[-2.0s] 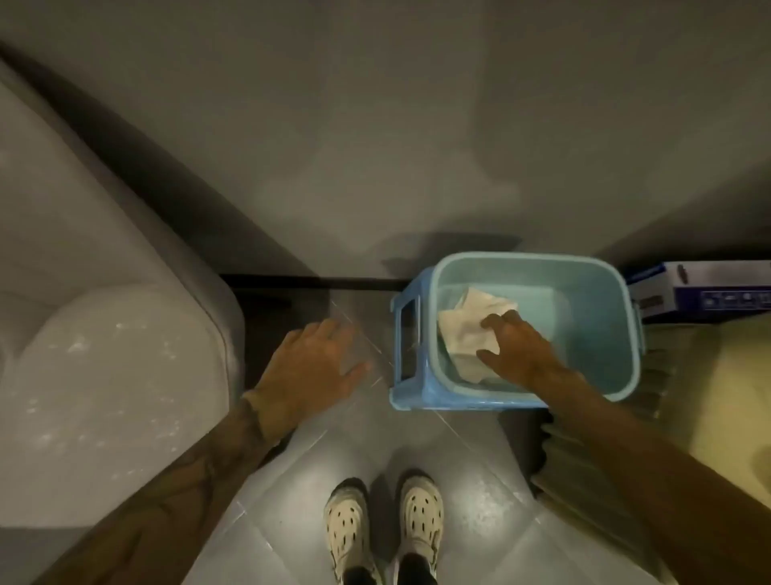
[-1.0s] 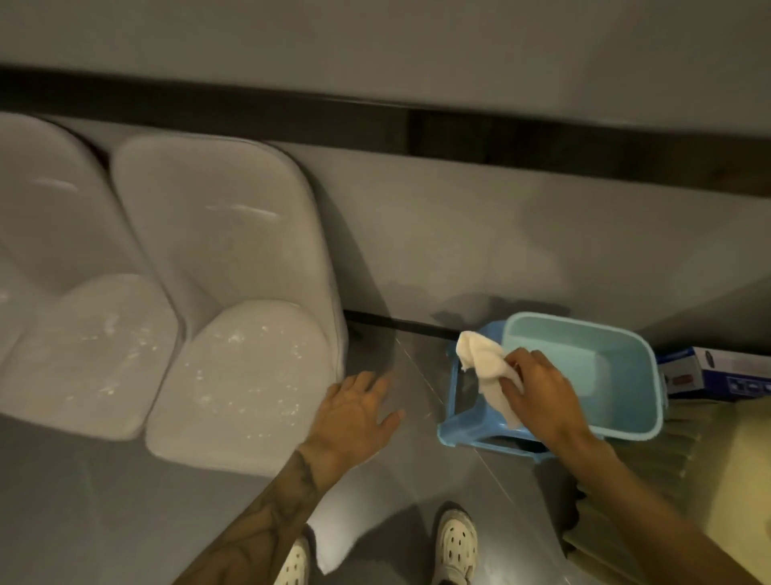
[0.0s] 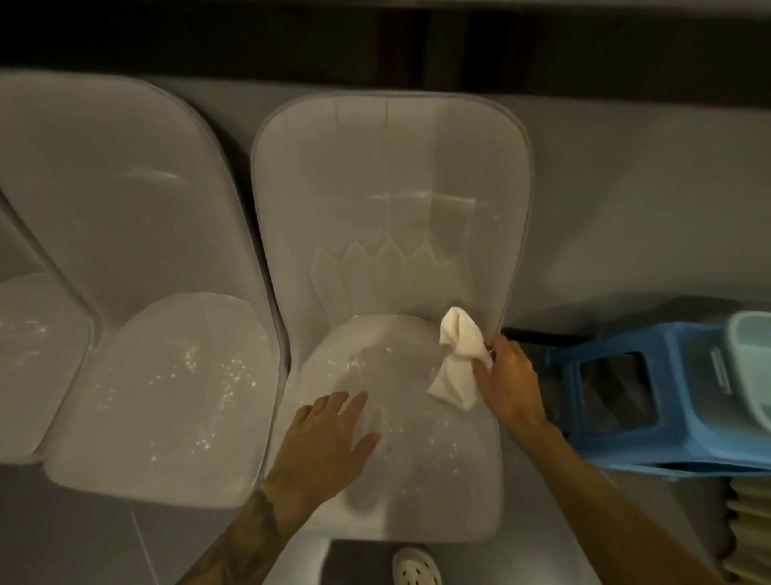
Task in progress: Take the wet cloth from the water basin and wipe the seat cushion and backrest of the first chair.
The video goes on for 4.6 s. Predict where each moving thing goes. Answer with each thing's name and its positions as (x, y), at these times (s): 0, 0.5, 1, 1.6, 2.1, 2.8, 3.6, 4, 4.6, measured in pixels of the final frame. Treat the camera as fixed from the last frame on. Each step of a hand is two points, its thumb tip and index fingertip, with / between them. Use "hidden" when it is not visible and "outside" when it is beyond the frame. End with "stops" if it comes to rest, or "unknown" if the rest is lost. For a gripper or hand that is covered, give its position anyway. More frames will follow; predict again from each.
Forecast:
white cloth: (459, 358) (444, 381) (437, 374) (425, 377) (444, 368) (433, 377) (426, 370) (407, 369) (401, 351)
left hand: (378, 427)/(364, 384) (325, 413)/(321, 394) (314, 389)/(314, 372) (308, 385)/(311, 373) stops
right hand: (478, 361)/(484, 352) (451, 385)/(456, 376) (438, 368)/(453, 362) (423, 375)/(437, 367) (444, 365)/(456, 361) (430, 374)/(441, 365) (424, 368)/(434, 360) (406, 367)/(415, 357) (399, 348)/(411, 341)

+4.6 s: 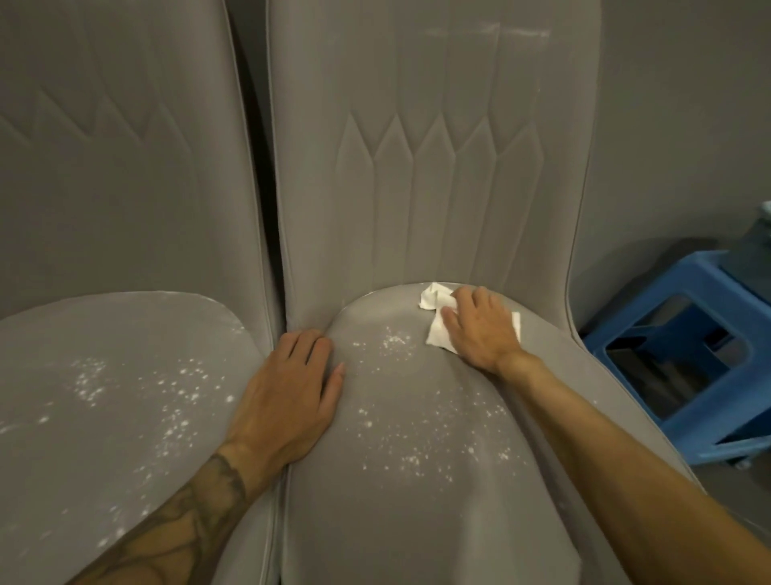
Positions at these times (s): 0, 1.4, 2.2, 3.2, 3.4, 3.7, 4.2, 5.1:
white cloth: (448, 316) (392, 346) (365, 350) (381, 332) (363, 367) (383, 337) (388, 380) (466, 363)
left hand: (337, 364)/(327, 356) (331, 365)/(326, 358) (329, 365)/(323, 363) (313, 371)/(312, 368) (312, 371)/(310, 366) (314, 370)/(312, 365) (327, 389)/(320, 360) (333, 397)/(318, 360)
right hand: (448, 307)/(457, 302) (392, 335)/(400, 327) (366, 340)/(371, 326) (380, 322)/(387, 313) (357, 360)/(362, 346) (378, 329)/(386, 319) (384, 374)/(384, 361) (466, 357)/(465, 344)

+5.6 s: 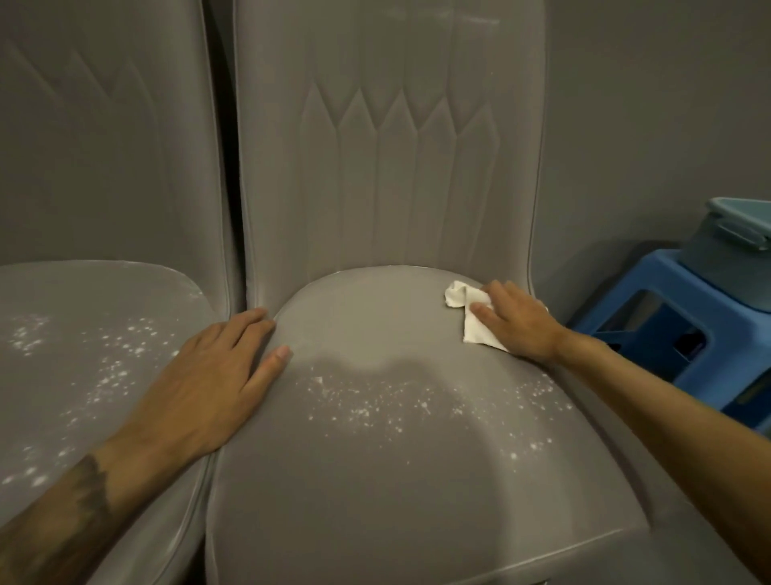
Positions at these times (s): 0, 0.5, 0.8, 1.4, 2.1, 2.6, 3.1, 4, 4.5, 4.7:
white cloth: (477, 315) (484, 338) (510, 339) (507, 403) (499, 434) (494, 403) (457, 351) (379, 354) (338, 379) (352, 326)
left hand: (282, 347)/(274, 321) (283, 348)/(275, 324) (283, 348)/(274, 323) (285, 348)/(272, 326) (283, 347)/(270, 328) (284, 344)/(271, 325) (258, 378)/(246, 354) (256, 379)/(247, 348) (245, 374)/(234, 348) (240, 375)/(227, 353)
right hand: (477, 304)/(484, 303) (483, 328)/(483, 323) (509, 328)/(510, 325) (506, 387)/(502, 381) (500, 425)/(504, 420) (495, 386)/(501, 383) (462, 336)/(471, 340) (379, 343)/(391, 340) (337, 365)/(348, 358) (353, 313)/(365, 310)

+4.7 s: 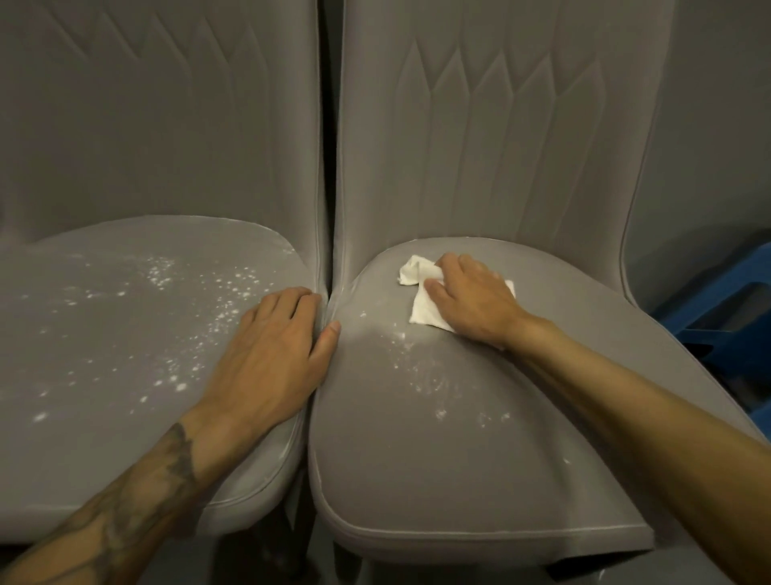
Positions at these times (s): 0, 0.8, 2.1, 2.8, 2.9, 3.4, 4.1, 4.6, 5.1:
white cloth: (430, 291) (370, 289) (398, 358) (439, 344) (403, 374) (435, 405) (539, 394) (624, 410) (626, 426)
left hand: (332, 322)/(319, 303) (315, 323)/(317, 302) (314, 323)/(316, 303) (323, 326)/(315, 307) (325, 327)/(317, 308) (327, 328)/(316, 307) stops
right hand: (433, 278)/(444, 277) (369, 277)/(381, 278) (389, 341)/(389, 330) (436, 328)/(441, 320) (397, 357)/(403, 343) (431, 383)/(435, 377) (544, 377)/(549, 371) (632, 396)/(635, 387) (637, 411)/(635, 402)

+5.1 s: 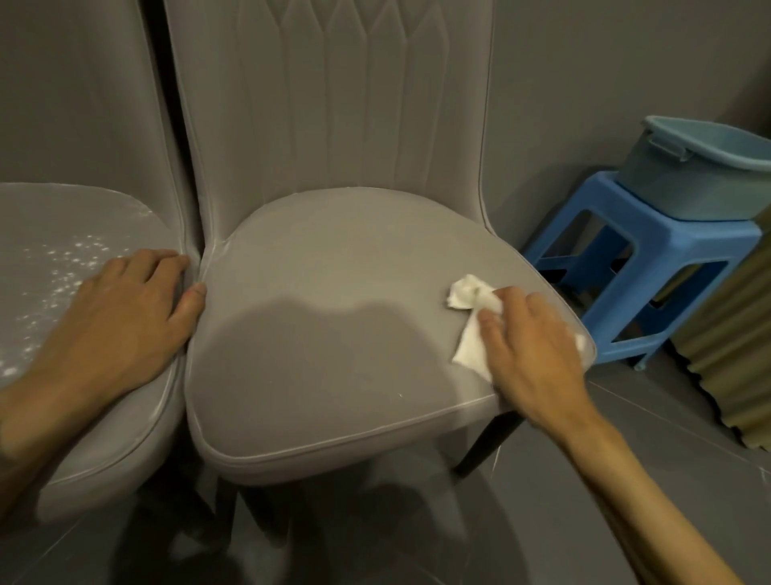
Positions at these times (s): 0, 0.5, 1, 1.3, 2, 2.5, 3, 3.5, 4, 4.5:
white cloth: (479, 324) (439, 349) (282, 400) (301, 387) (192, 412) (235, 460) (330, 436) (407, 416) (400, 413) (455, 340)
left hand: (203, 283)/(179, 271) (202, 283)/(180, 272) (195, 283)/(181, 267) (191, 283)/(178, 272) (175, 277)/(180, 265) (177, 281)/(180, 271) stops
right hand: (484, 310)/(486, 305) (442, 336)/(442, 334) (278, 382)/(290, 373) (299, 377)/(308, 373) (175, 399)/(192, 387) (223, 463)/(240, 444) (328, 431)/(339, 424) (403, 408)/(406, 410) (400, 408)/(406, 410) (448, 317)/(459, 330)

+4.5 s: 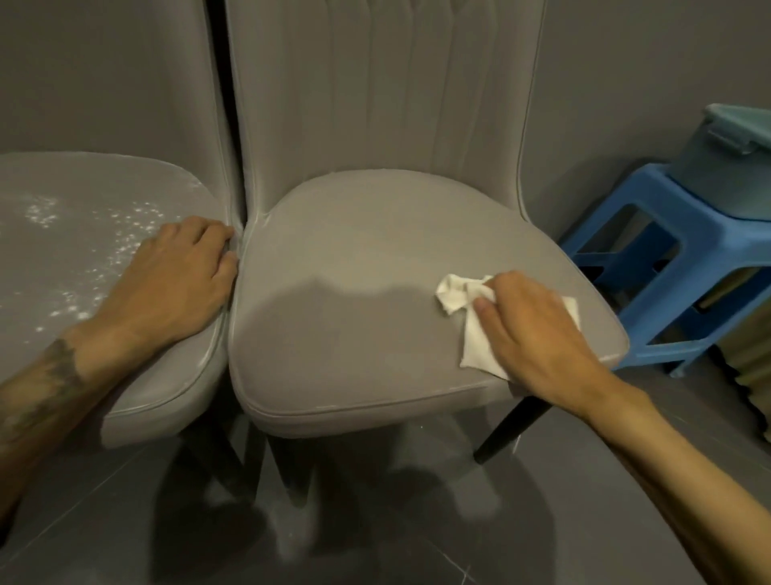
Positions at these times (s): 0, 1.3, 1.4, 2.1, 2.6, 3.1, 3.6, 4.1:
white cloth: (483, 321) (411, 178) (415, 177) (369, 172) (322, 179) (299, 199) (281, 200) (273, 210)
left hand: (228, 249)/(223, 237) (260, 247)/(256, 238) (262, 247)/(260, 237) (261, 246)/(254, 240) (259, 243)/(257, 232) (232, 235)/(234, 227) (216, 248)/(225, 238) (217, 242)/(227, 225)
right hand: (477, 297)/(487, 312) (414, 167)/(422, 170) (419, 168)/(428, 172) (375, 163)/(375, 167) (325, 169)/(329, 176) (301, 190)/(298, 196) (283, 191)/(282, 193) (271, 220)/(269, 226)

